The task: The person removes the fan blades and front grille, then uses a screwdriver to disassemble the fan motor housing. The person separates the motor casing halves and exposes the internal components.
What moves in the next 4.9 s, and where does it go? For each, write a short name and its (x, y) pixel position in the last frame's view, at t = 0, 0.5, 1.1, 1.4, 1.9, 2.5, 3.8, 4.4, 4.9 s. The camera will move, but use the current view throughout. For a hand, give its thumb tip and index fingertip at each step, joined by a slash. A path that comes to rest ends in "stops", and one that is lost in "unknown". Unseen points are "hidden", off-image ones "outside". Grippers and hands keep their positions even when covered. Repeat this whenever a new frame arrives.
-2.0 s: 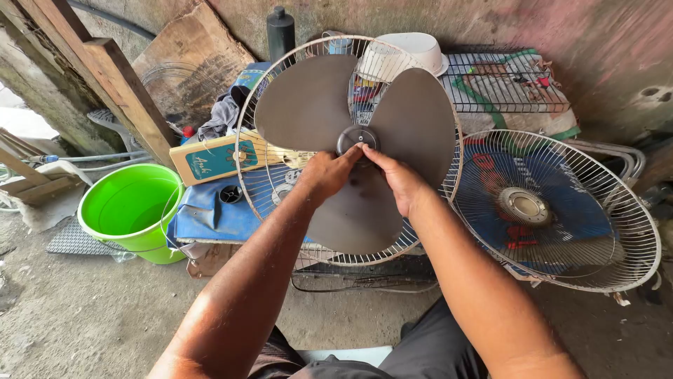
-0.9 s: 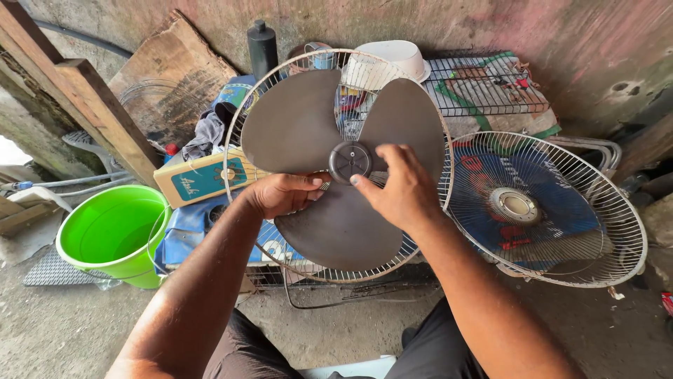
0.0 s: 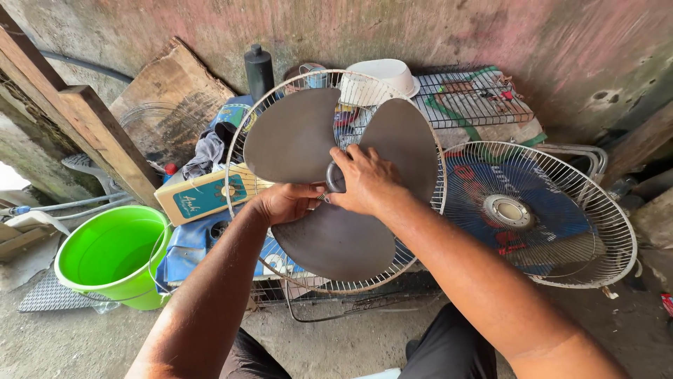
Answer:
dark three-blade fan propeller: (344, 178) (343, 177) (345, 176) (347, 174) (395, 137) (557, 123) (508, 202) (515, 202) (515, 202)
left hand: (321, 189)/(336, 183) (322, 182)/(331, 179) (323, 192)/(331, 187) (324, 193)/(332, 183) (326, 196)/(338, 183) (324, 213)/(325, 202) (332, 229)/(327, 213) (217, 205)/(211, 193) (232, 230)/(219, 213)
right hand: (333, 202)/(336, 149) (329, 202)/(338, 146) (334, 199)/(335, 148) (333, 196)/(338, 147) (377, 164)/(388, 106) (531, 137)/(572, 101) (493, 208)/(514, 184) (407, 172)/(417, 146) (345, 211)/(349, 178)

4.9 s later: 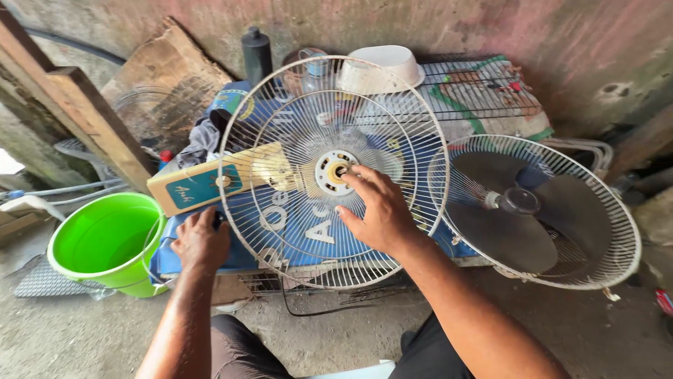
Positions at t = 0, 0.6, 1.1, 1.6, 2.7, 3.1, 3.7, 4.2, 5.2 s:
black blade retaining cap: (217, 219) (337, 209) (482, 162) (520, 191) stops
left hand: (225, 226)/(212, 208) (313, 199)/(342, 204) (370, 221)/(355, 197) (354, 249)/(334, 218) (335, 201)/(316, 162) (335, 203)/(317, 154) (335, 203)/(318, 155) (338, 189)/(344, 159) (354, 176)/(333, 168)
right hand: (341, 211)/(346, 177) (338, 231)/(339, 182) (464, 173)/(488, 145) (507, 196)/(527, 184) (348, 185)/(358, 149) (344, 186)/(348, 156) (344, 187)/(344, 158) (343, 205)/(368, 158) (336, 210)/(368, 156)

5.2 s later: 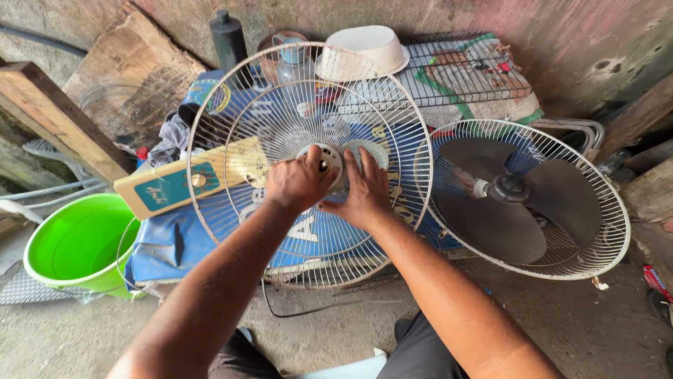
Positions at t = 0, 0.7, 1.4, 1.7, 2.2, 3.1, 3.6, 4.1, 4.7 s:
left hand: (337, 173)/(314, 165) (321, 183)/(327, 156) (324, 180)/(318, 156) (338, 179)/(310, 160) (321, 183)/(308, 169) (322, 185)/(310, 157) (324, 186)/(316, 152) (320, 187)/(313, 154) (317, 189)/(319, 151)

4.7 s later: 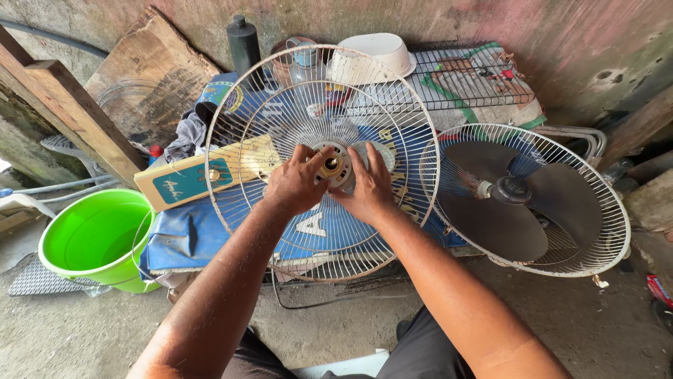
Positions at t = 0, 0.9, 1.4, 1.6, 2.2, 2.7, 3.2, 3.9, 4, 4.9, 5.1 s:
left hand: (326, 183)/(329, 147) (322, 179)/(323, 151) (333, 186)/(316, 164) (333, 186)/(332, 149) (333, 181)/(330, 149) (323, 191)/(310, 149) (323, 189)/(311, 148) (290, 192)/(276, 163) (265, 192)/(246, 165) (220, 175)/(216, 160) (220, 174)/(217, 159)
right hand: (331, 194)/(356, 146) (329, 196)/(356, 152) (330, 197)/(356, 152) (329, 196)/(355, 152) (329, 196)/(355, 153) (326, 177)/(347, 149) (328, 174)/(344, 142) (321, 177)/(345, 147) (320, 180)/(340, 156) (337, 171)/(329, 138) (321, 172)/(344, 140)

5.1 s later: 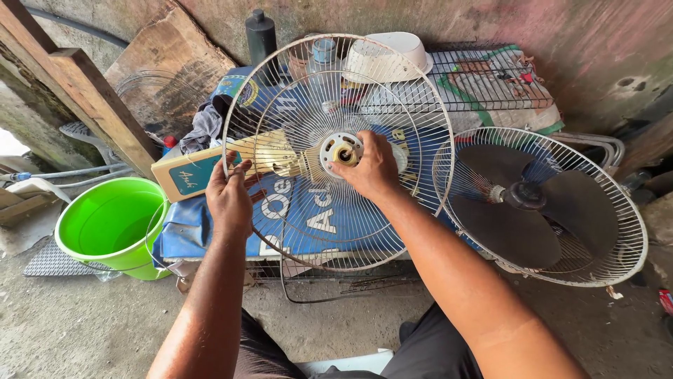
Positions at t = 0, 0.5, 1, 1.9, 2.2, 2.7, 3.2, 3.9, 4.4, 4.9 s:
right hand: (334, 168)/(358, 138) (334, 164)/(360, 136) (341, 169)/(355, 136) (345, 171)/(346, 141) (334, 169)/(359, 142) (335, 170)/(358, 142) (334, 173)/(350, 134) (332, 169)/(360, 142) (334, 173)/(352, 134) (342, 173)/(342, 137)

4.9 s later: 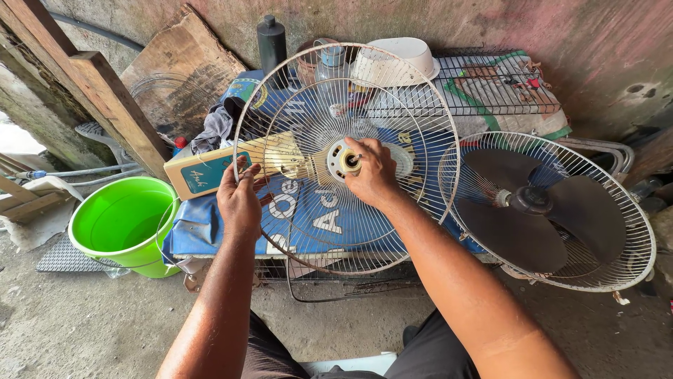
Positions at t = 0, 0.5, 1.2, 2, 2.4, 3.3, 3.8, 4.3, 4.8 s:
cream plastic ring nut: (351, 161) (352, 162) (351, 161) (352, 161) (350, 161) (452, 132) (555, 171) (541, 187) (547, 188)
right hand: (348, 176)/(348, 140) (347, 177)/(353, 149) (351, 175)/(348, 144) (335, 173)/(366, 147) (348, 177)/(350, 139) (427, 143)/(458, 109) (536, 172)/(564, 165) (522, 192)/(554, 175) (446, 186)/(445, 177)

